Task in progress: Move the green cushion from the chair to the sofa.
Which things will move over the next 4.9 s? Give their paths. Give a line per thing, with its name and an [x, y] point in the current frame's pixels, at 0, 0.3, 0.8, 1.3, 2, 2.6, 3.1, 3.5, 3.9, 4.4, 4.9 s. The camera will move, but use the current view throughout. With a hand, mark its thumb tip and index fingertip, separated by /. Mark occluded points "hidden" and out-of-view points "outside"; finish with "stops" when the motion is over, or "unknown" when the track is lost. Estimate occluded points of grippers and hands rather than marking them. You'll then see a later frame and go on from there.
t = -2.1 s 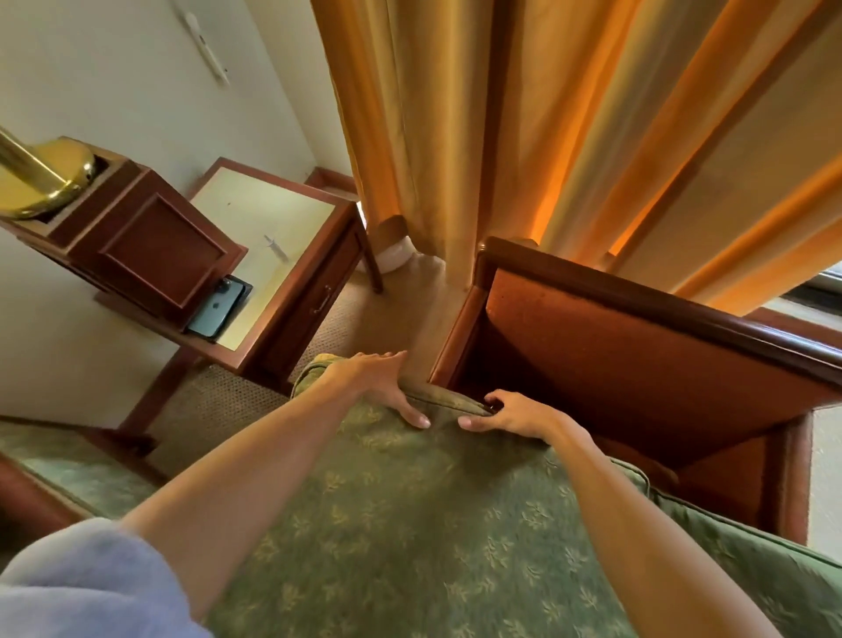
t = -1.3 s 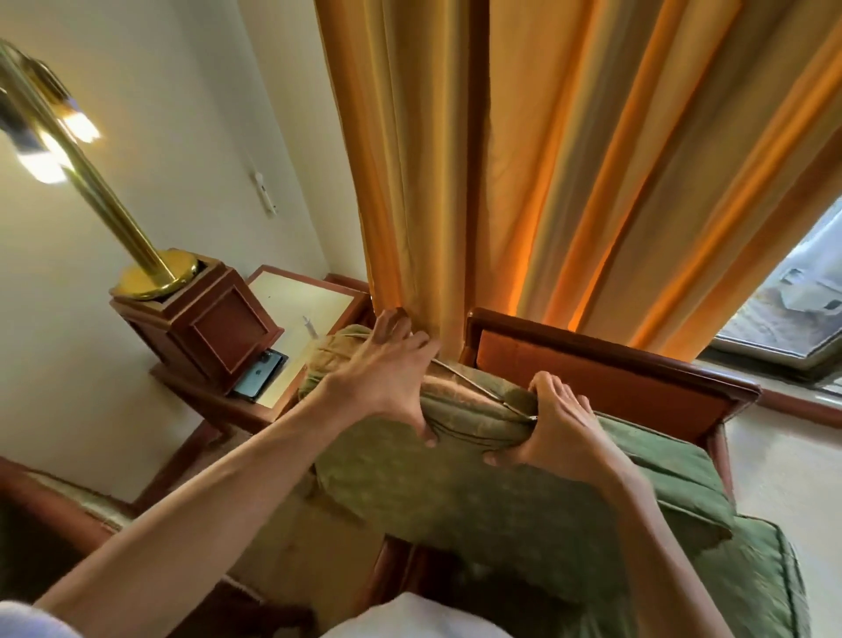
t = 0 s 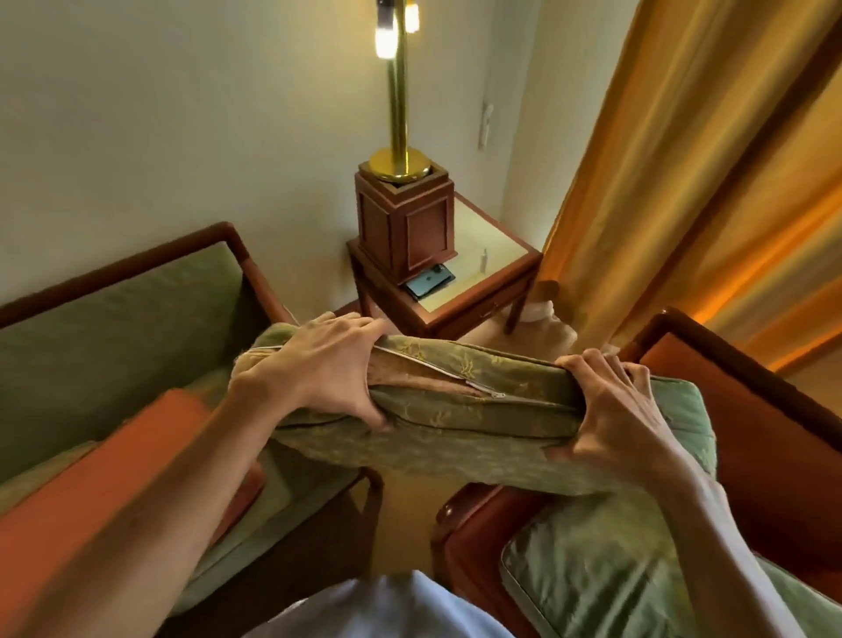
green patterned cushion: [474, 424] [197, 434] [3, 504] [55, 472] outside outside outside outside outside outside outside
left hand: [403, 432]/[393, 346] [102, 468]/[94, 382] outside outside [156, 379]/[102, 311] outside outside [127, 366]/[57, 282] [84, 358]/[37, 296] outside outside
right hand: [541, 457]/[551, 371] [265, 440]/[277, 355] [49, 480]/[47, 403] [188, 407]/[154, 348] [131, 389]/[109, 335] outside [20, 388]/[17, 308] [92, 362]/[83, 292] [94, 367]/[69, 305] outside outside

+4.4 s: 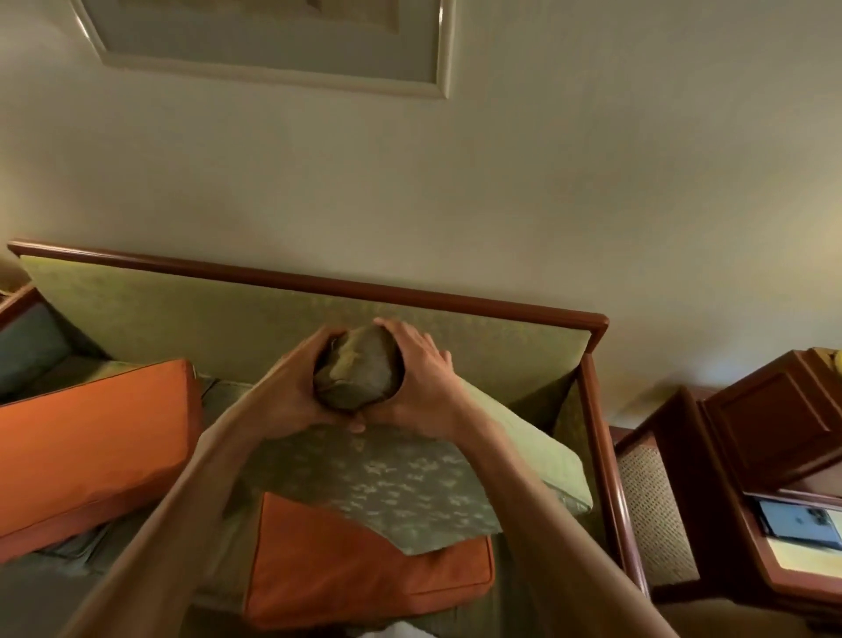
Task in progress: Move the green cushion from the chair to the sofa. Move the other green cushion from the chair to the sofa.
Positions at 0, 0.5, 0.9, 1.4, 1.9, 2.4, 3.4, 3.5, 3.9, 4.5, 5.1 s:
green patterned cushion: [395, 460] [304, 461] [297, 458] [302, 450] [308, 439] [275, 387] [275, 327] [273, 326] [266, 322] [254, 335] [254, 335]
left hand: [367, 431]/[358, 337] [184, 458]/[213, 378] [264, 466]/[269, 384] [257, 453]/[257, 381] [259, 440]/[261, 382] [230, 380]/[244, 344] [245, 322]/[253, 288] [244, 321]/[252, 287] [251, 318]/[255, 280] [227, 270]/[222, 261] [290, 299]/[297, 262]
right hand: [352, 417]/[375, 319] [334, 482]/[364, 401] [323, 476]/[355, 400] [312, 448]/[343, 393] [315, 436]/[344, 389] [284, 383]/[316, 351] [279, 319]/[308, 292] [278, 320]/[308, 292] [258, 315]/[278, 283] [275, 273]/[320, 274] [303, 304]/[365, 315]

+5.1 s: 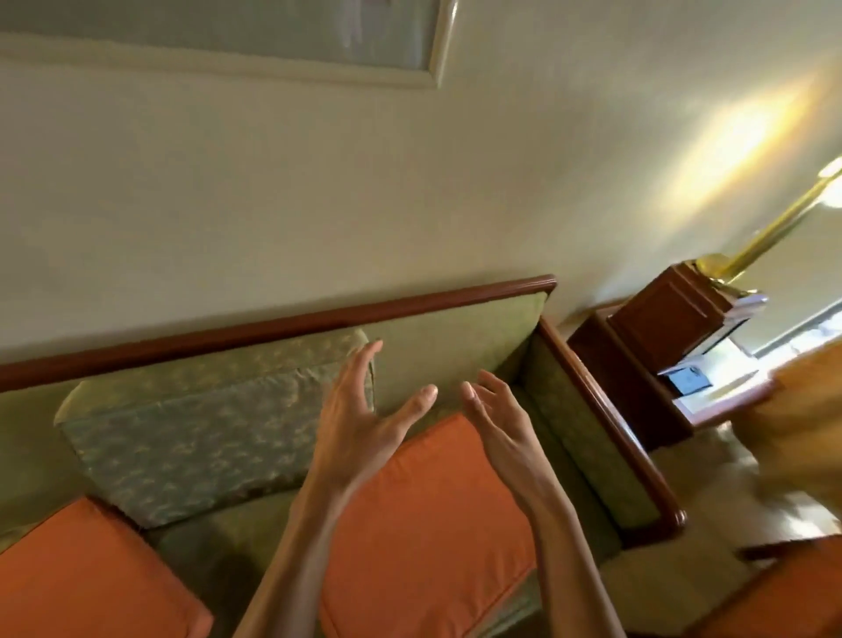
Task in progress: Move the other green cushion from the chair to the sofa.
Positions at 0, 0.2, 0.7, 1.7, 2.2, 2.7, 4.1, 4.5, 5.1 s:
left hand: [433, 390]/[380, 336] [595, 462]/[538, 385] outside outside outside outside outside outside outside
right hand: [463, 391]/[473, 368] [657, 468]/[630, 424] outside outside outside outside outside outside outside

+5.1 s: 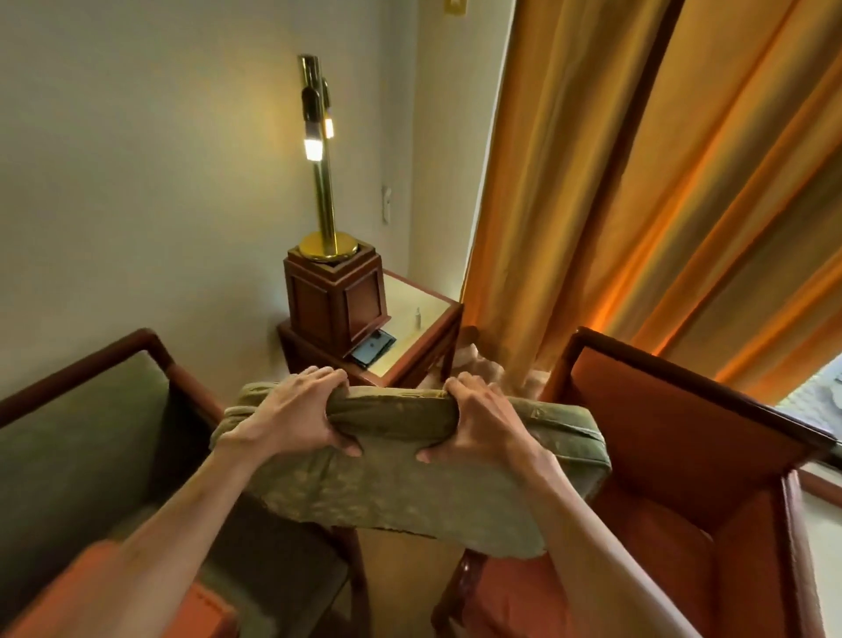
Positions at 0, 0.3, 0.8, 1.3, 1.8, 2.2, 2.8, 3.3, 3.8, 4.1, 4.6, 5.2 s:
wrinkled green cushion: [414, 467] [430, 460] [417, 471] outside outside outside outside outside outside outside outside outside
left hand: [369, 456]/[356, 399] [370, 459]/[357, 361] [303, 496]/[296, 428] outside outside outside outside outside outside [1, 520]/outside outside outside
right hand: [421, 461]/[440, 402] [480, 473]/[477, 377] [450, 465]/[438, 398] [81, 620]/[37, 532] outside [96, 583]/[42, 526] outside outside outside outside outside outside

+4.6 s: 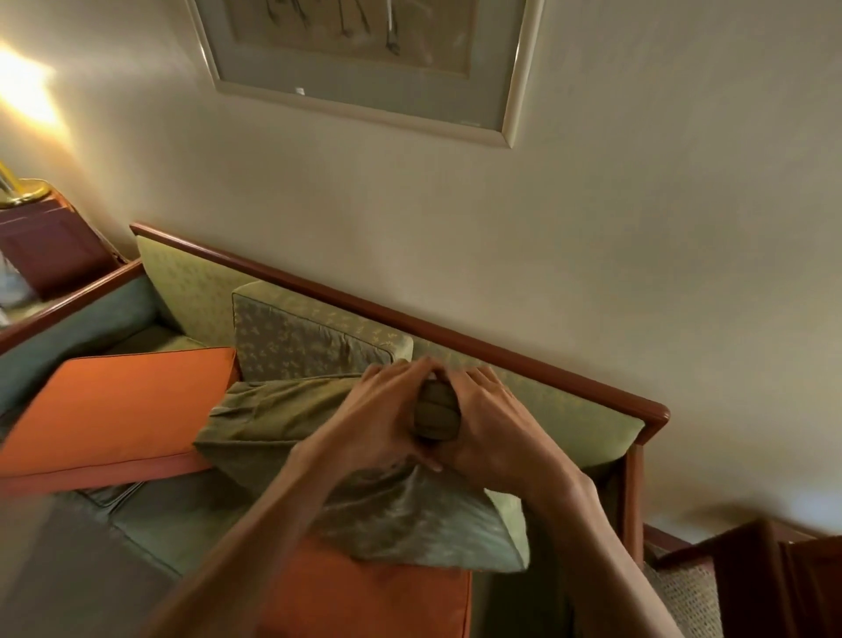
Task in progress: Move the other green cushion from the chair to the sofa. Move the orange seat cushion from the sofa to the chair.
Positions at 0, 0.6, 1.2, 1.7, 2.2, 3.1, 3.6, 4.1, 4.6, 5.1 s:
wrinkled green cushion: [382, 480] [329, 473] [323, 471] [309, 460] [322, 379] [326, 387] [323, 396] stops
orange seat cushion: [362, 599] [362, 599] [362, 599] [362, 599] [362, 599] [362, 599] [362, 599] [362, 599] [337, 579] [342, 565]
left hand: [449, 474]/[445, 381] [194, 462]/[196, 381] [249, 454]/[275, 383] [248, 434]/[267, 386] [262, 344]/[282, 308] [280, 352]/[285, 307] [305, 474]/[278, 448] [308, 539]/[275, 487] [286, 617]/[242, 552] [309, 505]/[314, 497]
right hand: [416, 455]/[428, 383] [349, 492]/[379, 409] [331, 480]/[359, 413] [322, 478]/[349, 430] [322, 352]/[342, 316] [321, 356]/[348, 321] unknown

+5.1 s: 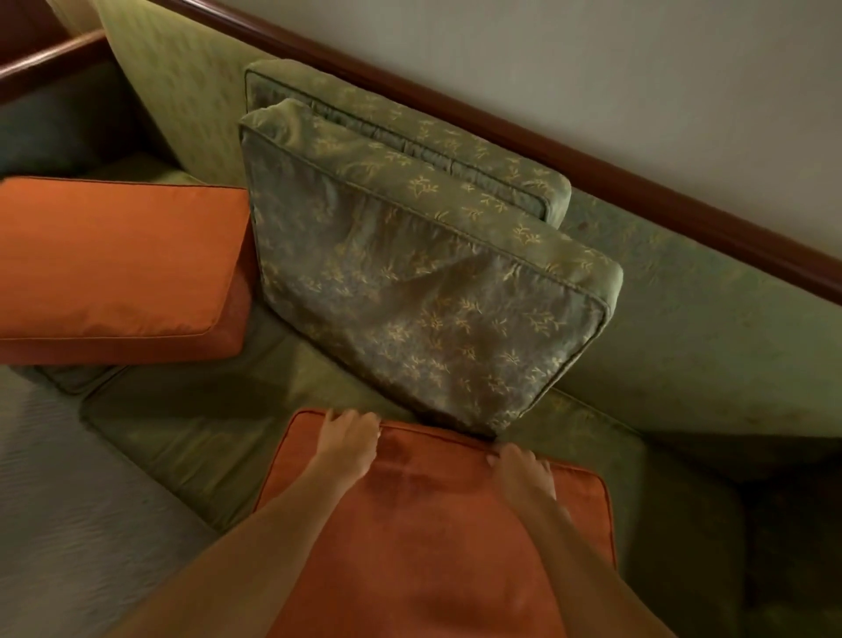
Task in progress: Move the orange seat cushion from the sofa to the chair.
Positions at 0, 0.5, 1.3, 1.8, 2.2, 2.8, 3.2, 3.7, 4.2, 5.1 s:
orange seat cushion: [434, 546] [487, 604] outside outside hidden hidden hidden hidden hidden hidden
left hand: [370, 434]/[376, 421] [386, 383]/[386, 385] [343, 555]/[404, 422] [340, 599]/[429, 466] outside unknown
right hand: [497, 454]/[493, 446] [608, 460]/[591, 451] outside/[702, 634] outside unknown

